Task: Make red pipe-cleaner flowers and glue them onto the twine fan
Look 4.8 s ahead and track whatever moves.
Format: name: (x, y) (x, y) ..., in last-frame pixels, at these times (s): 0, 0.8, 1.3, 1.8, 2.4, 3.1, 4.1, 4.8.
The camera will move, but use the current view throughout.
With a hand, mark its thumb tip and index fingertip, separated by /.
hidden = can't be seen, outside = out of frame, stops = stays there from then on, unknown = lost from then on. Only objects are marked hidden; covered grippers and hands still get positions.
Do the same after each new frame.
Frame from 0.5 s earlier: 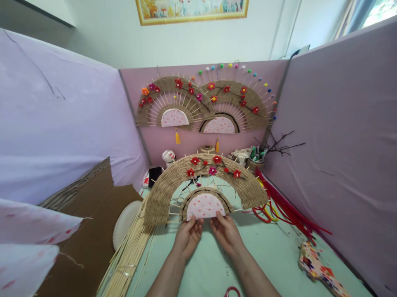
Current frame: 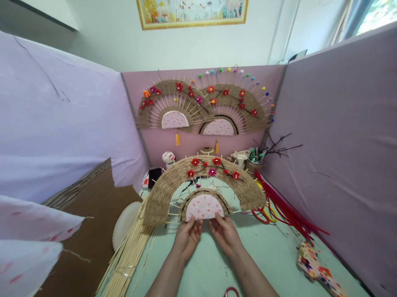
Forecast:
twine fan with red flowers: (204, 185) (203, 188) (206, 189) (206, 188) (209, 184) (211, 195) (213, 223) (215, 231)
left hand: (195, 217)/(194, 215) (196, 216)/(196, 217) (196, 219)/(195, 221) (196, 219)/(196, 224) (201, 221)/(200, 225) (199, 245)/(195, 244) (200, 261)/(200, 259) (197, 279)/(196, 272)
right hand: (215, 212)/(217, 210) (214, 214)/(216, 211) (211, 221)/(214, 213) (210, 224)/(211, 214) (222, 231)/(223, 224) (231, 251)/(233, 243) (226, 257)/(230, 257) (238, 277)/(238, 274)

